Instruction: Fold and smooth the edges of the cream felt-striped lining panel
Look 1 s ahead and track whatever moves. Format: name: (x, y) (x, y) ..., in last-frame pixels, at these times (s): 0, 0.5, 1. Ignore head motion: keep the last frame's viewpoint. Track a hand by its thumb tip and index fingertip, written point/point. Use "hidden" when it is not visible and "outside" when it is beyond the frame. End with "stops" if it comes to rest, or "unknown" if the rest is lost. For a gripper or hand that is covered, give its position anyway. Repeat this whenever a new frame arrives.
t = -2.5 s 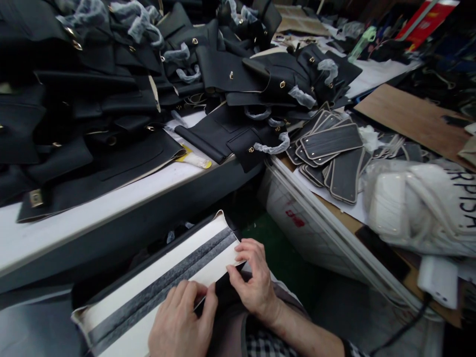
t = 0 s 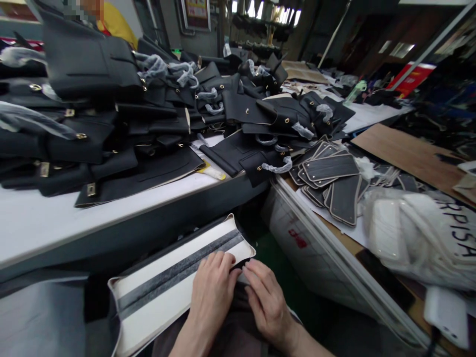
left hand: (233, 268)/(233, 269) (193, 300)/(194, 306) (180, 307)/(182, 313)
right hand: (256, 291)/(245, 273) (232, 297)/(224, 276) (206, 317)/(195, 297)

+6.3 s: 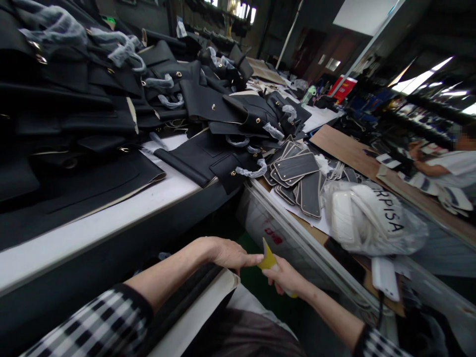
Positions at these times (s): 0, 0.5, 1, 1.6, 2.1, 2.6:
black bag with cream felt-striped panel: (186, 307) (190, 303) (191, 302) (190, 295) (191, 296) (181, 310)
yellow forked scraper tool: (274, 269) (259, 301) (253, 299) (247, 303) (240, 306) (229, 310)
left hand: (266, 259)/(248, 270) (267, 268)/(249, 264) (231, 284)/(250, 259) (232, 282)/(245, 268) (226, 282)/(243, 269) (239, 275)/(229, 267)
right hand: (258, 270)/(260, 267) (252, 286)/(259, 304) (246, 283)/(253, 300) (239, 283)/(244, 308) (232, 278)/(233, 308) (225, 279)/(219, 317)

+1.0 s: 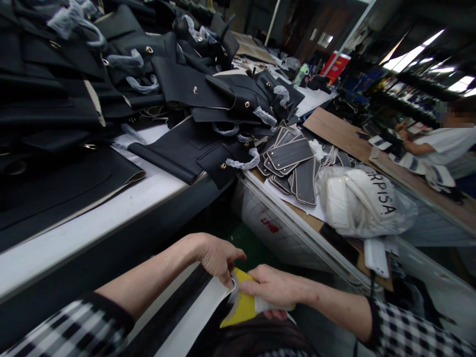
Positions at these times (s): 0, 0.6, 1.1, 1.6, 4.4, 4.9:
black bag with cream felt-striped panel: (182, 315) (181, 307) (183, 306) (171, 325) (181, 304) (181, 307)
yellow forked scraper tool: (251, 301) (245, 307) (237, 310) (226, 316) hidden hidden
left hand: (226, 291)/(246, 259) (227, 288)/(241, 268) (221, 288)/(238, 270) (234, 279)/(224, 270) (189, 243)/(193, 229) (193, 248)/(202, 240)
right hand: (243, 286)/(251, 302) (235, 287)/(242, 312) (227, 282)/(231, 312) (220, 283)/(216, 324) unknown

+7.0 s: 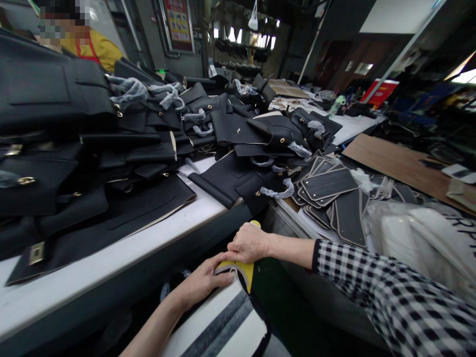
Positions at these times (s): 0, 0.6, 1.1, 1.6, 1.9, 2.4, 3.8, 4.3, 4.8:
black bag with cream felt-striped panel: (219, 322) (219, 326) (214, 330) (214, 332) (204, 344) (201, 343) hidden hidden hidden
yellow forked scraper tool: (244, 260) (245, 264) (245, 264) (248, 269) (253, 279) (255, 273) outside outside outside
left hand: (236, 277)/(241, 261) (236, 277)/(242, 269) (233, 279)/(238, 267) (233, 278)/(237, 270) (227, 267)/(232, 286) (230, 273)/(225, 286) unknown
right hand: (222, 257)/(237, 253) (223, 259)/(235, 257) (223, 260)/(235, 258) (225, 265)/(239, 264) (230, 271)/(242, 272) (242, 248)/(250, 266) outside outside outside

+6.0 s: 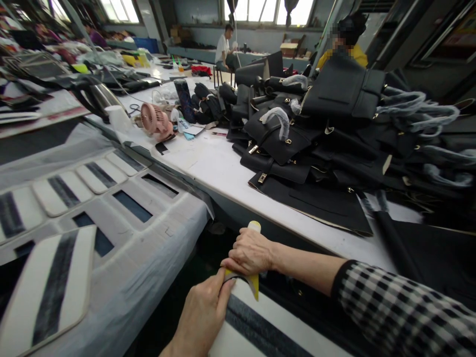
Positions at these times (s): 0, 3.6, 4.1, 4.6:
black bag with cream felt-striped panel: (268, 335) hidden outside outside
yellow forked scraper tool: (247, 264) outside outside hidden
right hand: (222, 264)/(241, 261) outside outside unknown

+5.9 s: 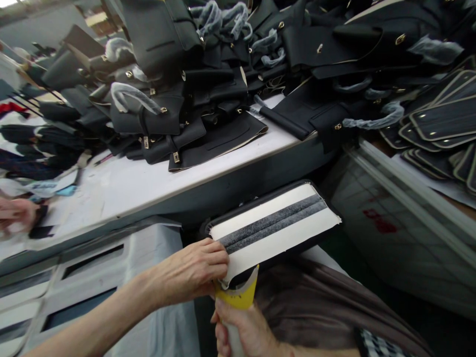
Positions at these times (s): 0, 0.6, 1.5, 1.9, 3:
yellow forked scraper tool: (237, 304) (241, 296) (242, 284) (240, 286) (279, 144)
left hand: (224, 289)/(217, 285) (226, 285)/(216, 283) (228, 277)/(224, 267) (213, 282)/(211, 258) unknown
right hand: (216, 296)/(215, 319) (218, 293)/(224, 316) (223, 280)/(229, 306) (221, 286)/(227, 306) (268, 149)/(278, 149)

